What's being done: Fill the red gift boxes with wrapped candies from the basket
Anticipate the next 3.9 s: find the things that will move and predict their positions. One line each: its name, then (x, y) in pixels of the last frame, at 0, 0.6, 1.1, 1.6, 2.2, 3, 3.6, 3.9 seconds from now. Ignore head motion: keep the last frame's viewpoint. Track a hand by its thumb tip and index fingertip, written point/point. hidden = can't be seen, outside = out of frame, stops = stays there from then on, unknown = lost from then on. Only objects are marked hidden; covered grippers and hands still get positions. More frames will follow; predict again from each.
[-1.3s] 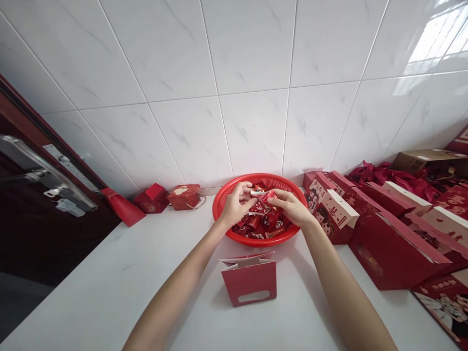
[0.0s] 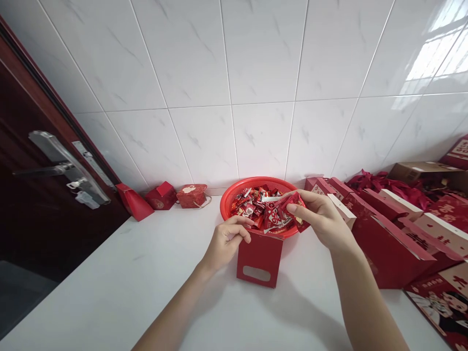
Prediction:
handful of red wrapped candies: (287, 207) (275, 215) (257, 232) (261, 234) (263, 234) (256, 239) (261, 236) (263, 237)
left hand: (245, 233)/(250, 245) (245, 245)/(258, 229) (246, 247)/(264, 231) (247, 248)/(263, 229) stops
right hand: (286, 205)/(284, 209) (274, 213)/(285, 224) (264, 235)/(270, 244) (267, 236)/(273, 247) (264, 232)/(263, 242) (261, 240)/(251, 246) (269, 223)/(266, 225) (262, 232)/(256, 236)

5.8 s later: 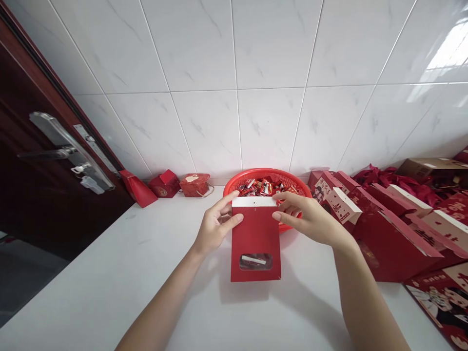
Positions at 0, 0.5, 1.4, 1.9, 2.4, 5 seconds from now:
red gift box with window: (255, 241) (261, 245) (280, 250) (364, 191) (439, 278) (359, 245)
red gift box with window: (139, 189) (139, 189) (139, 189) (139, 189) (139, 189) (150, 210)
left hand: (244, 213)/(239, 192) (243, 215)/(238, 215) (250, 224)/(252, 208) (252, 222)/(259, 222) (252, 222)/(260, 225) (127, 176)/(128, 181)
right hand: (273, 212)/(270, 202) (270, 214)/(266, 208) (285, 208)/(284, 215) (457, 180)/(459, 180) outside (280, 253)/(282, 263)

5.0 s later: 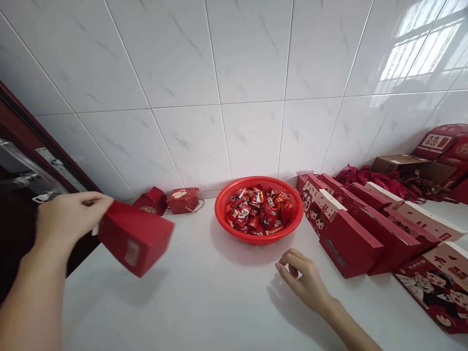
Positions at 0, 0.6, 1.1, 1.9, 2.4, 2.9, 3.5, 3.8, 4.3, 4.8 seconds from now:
red gift box with window: (134, 237) (244, 283) (244, 290) (241, 270) stops
handful of red wrapped candies: hidden hidden hidden hidden hidden hidden (260, 201) (263, 201) (273, 206) (274, 209)
left hand: (104, 202)/(106, 207) (252, 244)/(247, 253) (273, 255)/(268, 259) (245, 224)/(249, 226) (249, 240)/(257, 221) (250, 233)/(260, 230) (259, 210)/(264, 194) (256, 205)/(262, 193) (256, 223)/(265, 215) (255, 229)/(258, 207)
right hand: (279, 263)/(281, 274) (262, 281)/(262, 242) (262, 289)/(255, 271) (265, 220)/(267, 203) (268, 232)/(262, 213) (270, 213)/(260, 207) (259, 206)/(256, 199) (262, 214)/(256, 197) (266, 199)/(270, 197) (267, 196)/(269, 196)

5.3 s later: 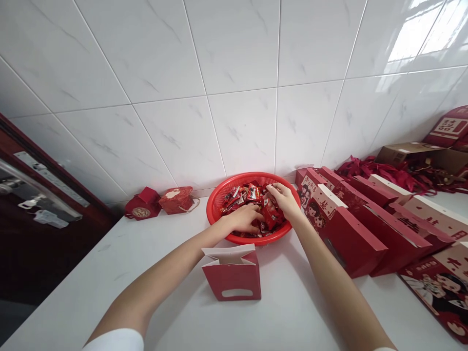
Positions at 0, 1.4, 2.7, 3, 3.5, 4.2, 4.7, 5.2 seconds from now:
handful of red wrapped candies: (272, 203) (278, 192) stops
left hand: (260, 232)/(265, 227) (270, 217)/(274, 212) (264, 228)/(269, 219) (264, 216)/(266, 219) (258, 220)/(264, 208) (258, 223)/(259, 221) (263, 216)/(259, 220) (255, 190)/(259, 191)
right hand: (264, 185)/(267, 190) (272, 186)/(280, 186) (274, 181)/(277, 182) (276, 180)/(276, 183) (276, 182)/(276, 183) (275, 182)/(276, 182) (275, 182)/(276, 182) (274, 186)/(276, 185)

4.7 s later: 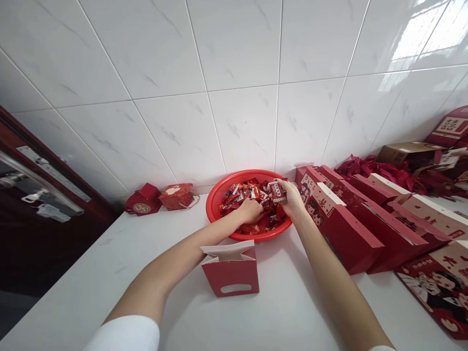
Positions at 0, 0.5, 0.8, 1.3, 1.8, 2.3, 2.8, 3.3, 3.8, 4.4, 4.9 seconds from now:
handful of red wrapped candies: (277, 191) (277, 191) (274, 191) (275, 188) (279, 186) (278, 187) (278, 187) (264, 191) (245, 223) (247, 234) (235, 240)
left hand: (262, 213)/(258, 217) (254, 188)/(258, 188) (256, 187)/(259, 186) (263, 194)/(259, 191) (267, 232)/(275, 227) (265, 217)/(273, 210) (265, 206)/(267, 202) (236, 206)/(230, 194) (228, 234)/(222, 229) (213, 261)/(225, 266) (214, 266)/(231, 256)
right hand: (275, 179)/(275, 180) (274, 183)/(276, 183) (268, 185)/(274, 183) (268, 188)/(275, 183) (272, 184)/(280, 181) (271, 184)/(280, 182) (271, 184)/(279, 181) (258, 194)/(260, 179) (235, 231)/(237, 207) (242, 235)/(242, 214) (234, 240)/(228, 229)

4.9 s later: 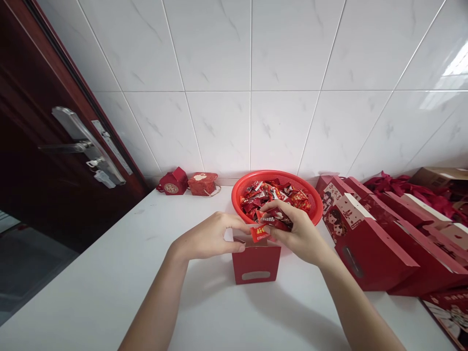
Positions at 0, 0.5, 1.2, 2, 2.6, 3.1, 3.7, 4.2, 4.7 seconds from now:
red gift box with window: (256, 259) (256, 259) (264, 255) (265, 253) (266, 252) (254, 235) (268, 243) (271, 250) (267, 239)
handful of red wrapped candies: (267, 227) (269, 224) (269, 223) (271, 215) hidden hidden hidden hidden hidden
left hand: (244, 247)/(260, 241) (246, 247)/(259, 233) (256, 246)/(266, 230) (256, 244)/(265, 225) (257, 248)/(266, 225) (250, 204)/(249, 191) (257, 212)/(256, 202) (257, 217)/(256, 212) (255, 207)/(259, 209)
right hand: (266, 227)/(262, 216) (261, 232)/(256, 222) (261, 224)/(258, 222) (271, 218)/(274, 216) (272, 222)/(270, 223) (276, 210)/(274, 205) (283, 209)/(281, 213) (285, 203)/(288, 216) (287, 204)/(284, 210)

